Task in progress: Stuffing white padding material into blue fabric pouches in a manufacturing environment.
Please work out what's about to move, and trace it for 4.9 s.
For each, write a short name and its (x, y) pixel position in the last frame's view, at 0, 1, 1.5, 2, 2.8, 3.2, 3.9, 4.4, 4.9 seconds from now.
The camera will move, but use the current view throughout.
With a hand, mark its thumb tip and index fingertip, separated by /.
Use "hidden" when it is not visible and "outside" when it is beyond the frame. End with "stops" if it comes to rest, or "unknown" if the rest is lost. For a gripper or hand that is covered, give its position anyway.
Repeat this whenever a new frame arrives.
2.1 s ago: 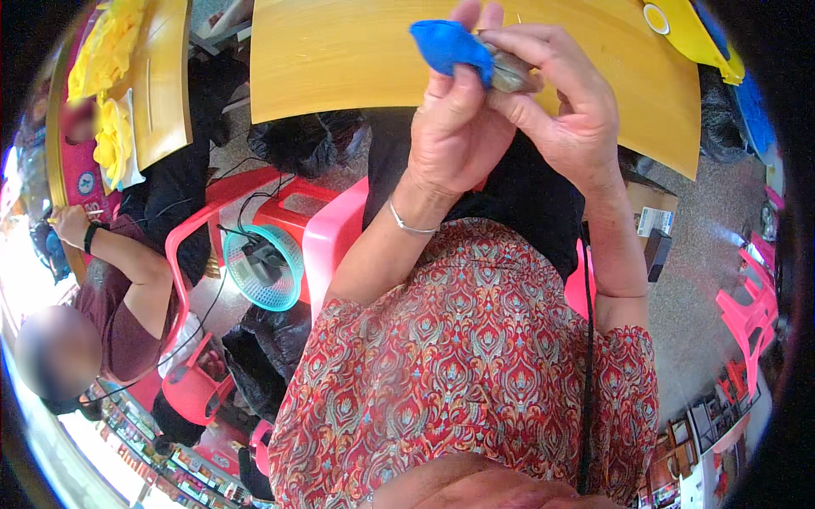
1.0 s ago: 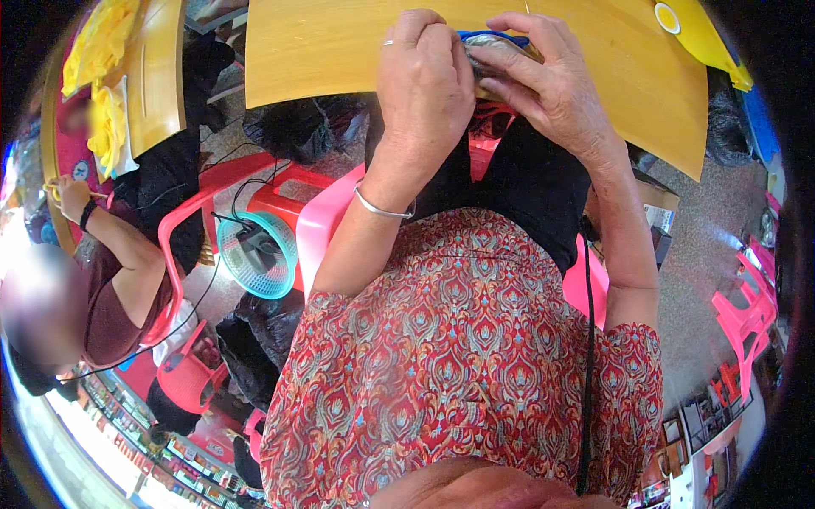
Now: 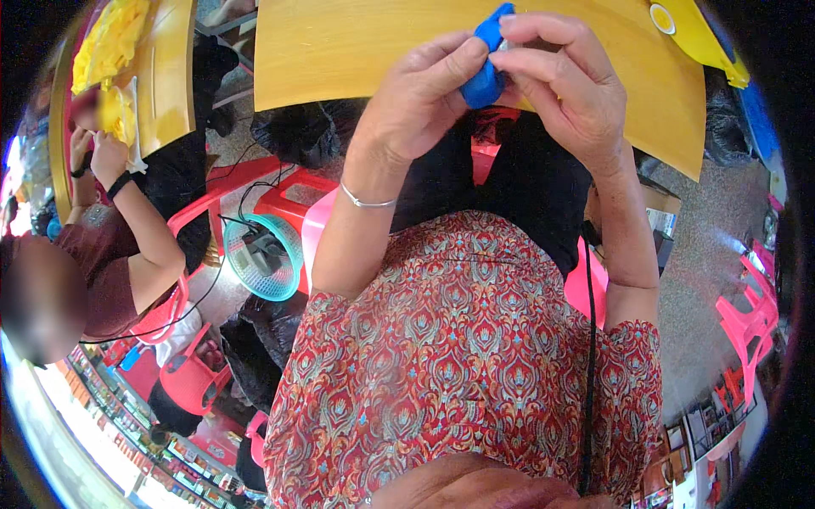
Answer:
blue fabric pouch: (486, 64) (445, 80) (486, 66) (491, 81) (471, 98) (462, 98) (442, 46) (461, 56) (451, 61)
small clear bag of filling: (504, 48) (499, 70) (505, 44) (504, 65) (472, 76) (489, 85) (480, 61) (515, 77) (491, 91)
left hand: (476, 44)/(495, 35) (467, 68)/(466, 37) (488, 69)/(461, 52) (459, 81)/(459, 76) (454, 87)/(454, 73) (455, 80)/(447, 70) (432, 48)/(441, 18) (468, 71)/(478, 42) (435, 50)/(477, 13)
right hand: (516, 67)/(498, 44) (507, 78)/(490, 32) (541, 49)/(563, 35) (504, 62)/(481, 51) (498, 100)/(480, 81) (491, 103)/(473, 80) (484, 98)/(470, 58) (509, 85)/(487, 57) (492, 109)/(480, 77)

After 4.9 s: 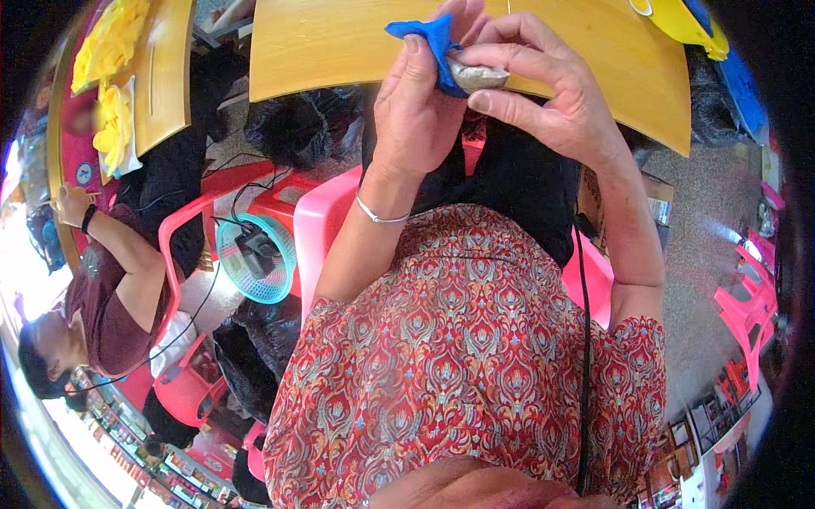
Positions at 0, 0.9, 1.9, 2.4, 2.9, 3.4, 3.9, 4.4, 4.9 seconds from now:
blue fabric pouch: (438, 48) (453, 63) (470, 69) (493, 105) (469, 95) (428, 65) (461, 83) (454, 83) (451, 82)
small clear bag of filling: (479, 76) (491, 79) (505, 86) (517, 93) (492, 85) (461, 62) (488, 75) (483, 85) (476, 78)
left hand: (422, 36)/(463, 3) (448, 68)/(470, 31) (476, 74)/(497, 44) (477, 68)/(524, 74) (464, 71)/(491, 59) (431, 64)/(448, 33) (447, 69)/(442, 50) (443, 64)/(433, 57) (434, 63)/(429, 52)
right hand: (481, 95)/(468, 62) (497, 90)/(469, 56) (495, 74)/(478, 47) (504, 73)/(477, 24) (496, 57)/(487, 29) (466, 93)/(452, 48) (496, 85)/(464, 58) (488, 99)/(496, 84) (494, 98)/(492, 87)

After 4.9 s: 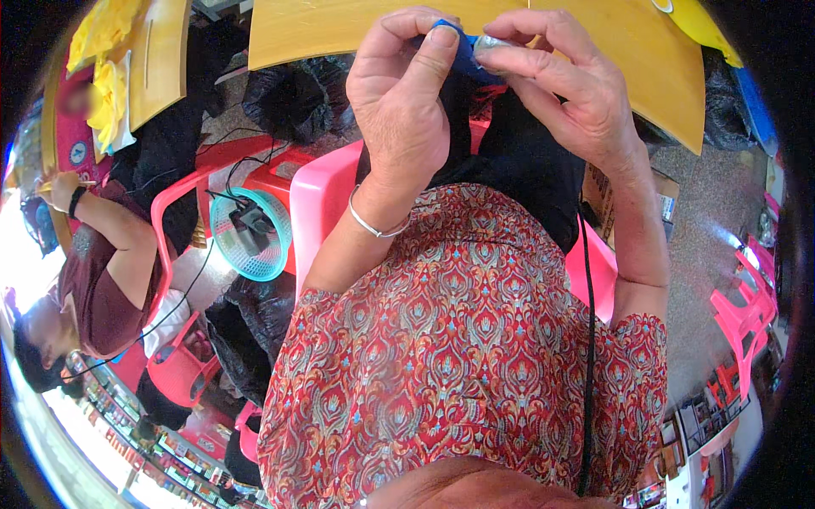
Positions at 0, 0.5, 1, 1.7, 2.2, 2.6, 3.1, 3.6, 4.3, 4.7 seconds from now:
blue fabric pouch: (463, 55) (465, 42) (472, 38) (492, 30) (507, 13) (498, 22) (520, 29) (521, 41) (465, 26) (471, 49)
small clear bag of filling: (492, 51) (484, 74) (494, 71) (507, 66) (534, 54) (517, 59) (531, 78) (552, 61) (499, 27) (500, 52)
left hand: (446, 35)/(441, 23) (456, 43)/(445, 31) (472, 48)/(466, 35) (474, 35)/(462, 8) (502, 46)/(491, 38) (492, 49)/(477, 46) (505, 57)/(503, 49) (492, 28)/(483, 12) (478, 41)/(459, 8) (459, 32)/(467, 21)
right hand: (509, 74)/(509, 61) (501, 78)/(478, 54) (494, 72)/(488, 37) (511, 45)/(512, 33) (582, 54)/(577, 44) (522, 53)/(511, 21) (550, 70)/(544, 44) (546, 26)/(551, 18) (535, 24)/outside (489, 69)/(489, 30)

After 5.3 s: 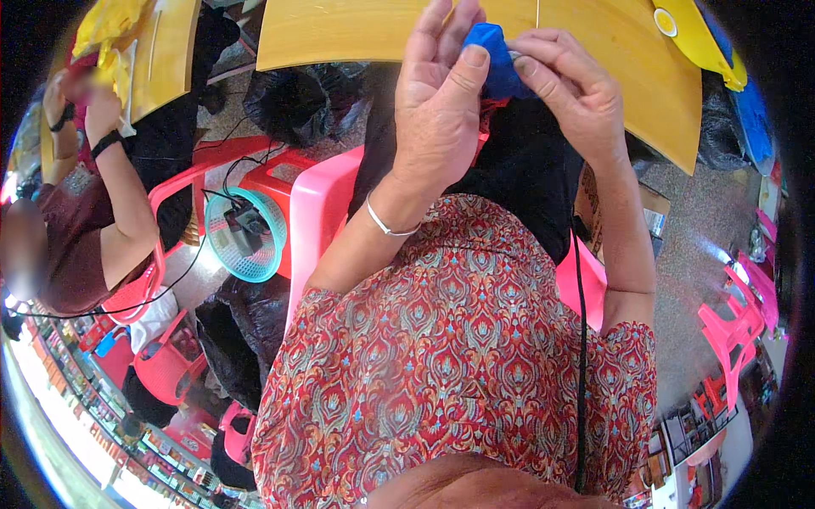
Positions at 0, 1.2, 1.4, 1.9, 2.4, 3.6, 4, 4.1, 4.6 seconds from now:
blue fabric pouch: (494, 61) (467, 50) (477, 53) (465, 58) (475, 43) (456, 54) (463, 64) (465, 59) (461, 57)
small clear bag of filling: (516, 56) (502, 58) (505, 57) (492, 64) (505, 36) (491, 74) (494, 96) (495, 96) (488, 72)
left hand: (473, 42)/(466, 12) (433, 39)/(467, 17) (456, 37)/(475, 17) (449, 33)/(451, 22) (456, 29)/(476, 16) (447, 47)/(478, 21) (461, 63)/(481, 39) (460, 61)/(476, 34) (436, 43)/(479, 22)
right hand: (518, 70)/(505, 49) (490, 81)/(486, 29) (498, 81)/(492, 44) (494, 89)/(482, 52) (493, 92)/(494, 39) (494, 88)/(477, 49) (495, 84)/(484, 62) (497, 84)/(483, 60) (491, 85)/(491, 56)

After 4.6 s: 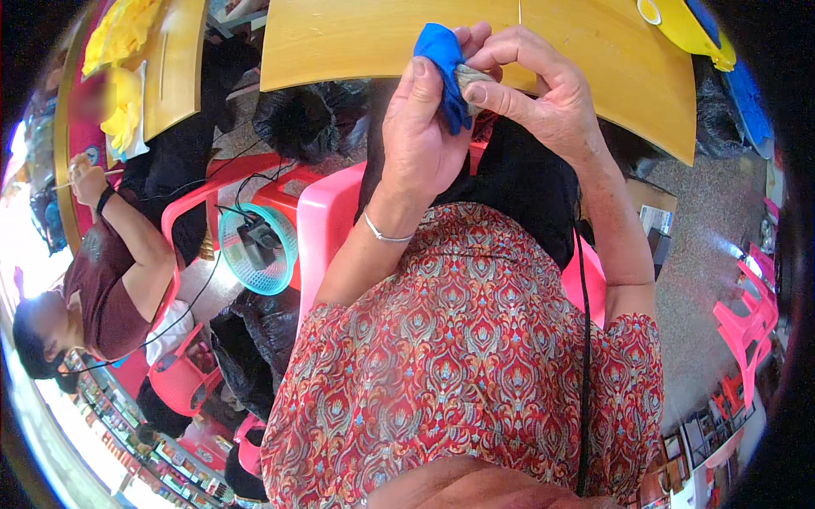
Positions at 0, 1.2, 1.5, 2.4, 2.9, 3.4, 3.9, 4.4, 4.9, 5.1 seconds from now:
blue fabric pouch: (444, 69) (410, 38) (417, 40) (444, 50) (454, 25) (458, 25) (473, 59) (441, 43) (443, 39) (450, 48)
small clear bag of filling: (471, 80) (442, 44) (443, 38) (474, 63) (478, 47) (484, 51) (496, 48) (471, 36) (475, 51) (474, 55)
left hand: (417, 58)/(460, 33) (415, 50)/(421, 31) (419, 46)/(431, 33) (446, 65)/(434, 47) (463, 70)/(445, 66) (467, 64)/(459, 64) (445, 36)/(433, 19) (407, 18)/outside (420, 18)/outside (435, 31)/(454, 23)
right hand: (475, 93)/(472, 65) (453, 57)/(429, 34) (454, 51)/(435, 32) (471, 56)/(453, 25) (481, 44)/(470, 25) (483, 39)/(471, 22) (489, 42)/(480, 16) (470, 50)/(466, 21) (472, 75)/(454, 33) (472, 65)/(455, 31)

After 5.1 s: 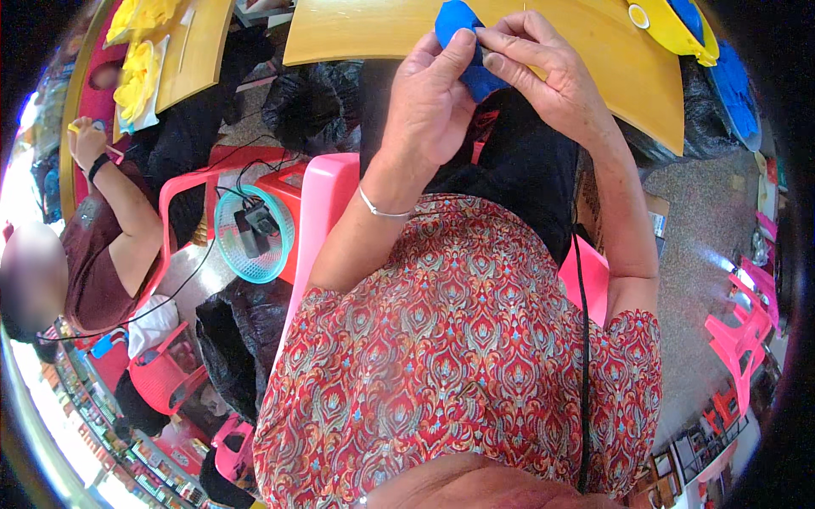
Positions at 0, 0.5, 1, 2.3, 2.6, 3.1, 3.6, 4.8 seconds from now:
blue fabric pouch: (469, 48) (467, 66) (481, 47) (463, 45) (447, 58) (458, 65) (450, 38) (467, 51)
small clear bag of filling: (491, 57) (488, 67) (505, 65) hidden (476, 67) (489, 76) (471, 47) (475, 72)
left hand: (457, 29)/(474, 25) (455, 36)/(492, 60) (472, 52)/(485, 48) (467, 44)/(465, 31) (434, 30)/(438, 24) (448, 37)/(454, 34) (449, 40)/(462, 25) (467, 71)/(456, 54)
right hand: (488, 66)/(474, 33) (512, 65)/(497, 26) (502, 53)/(492, 26) (495, 74)/(487, 52) (480, 85)/(468, 52) (485, 94)/(483, 60) (495, 61)/(477, 38) (488, 65)/(484, 61)

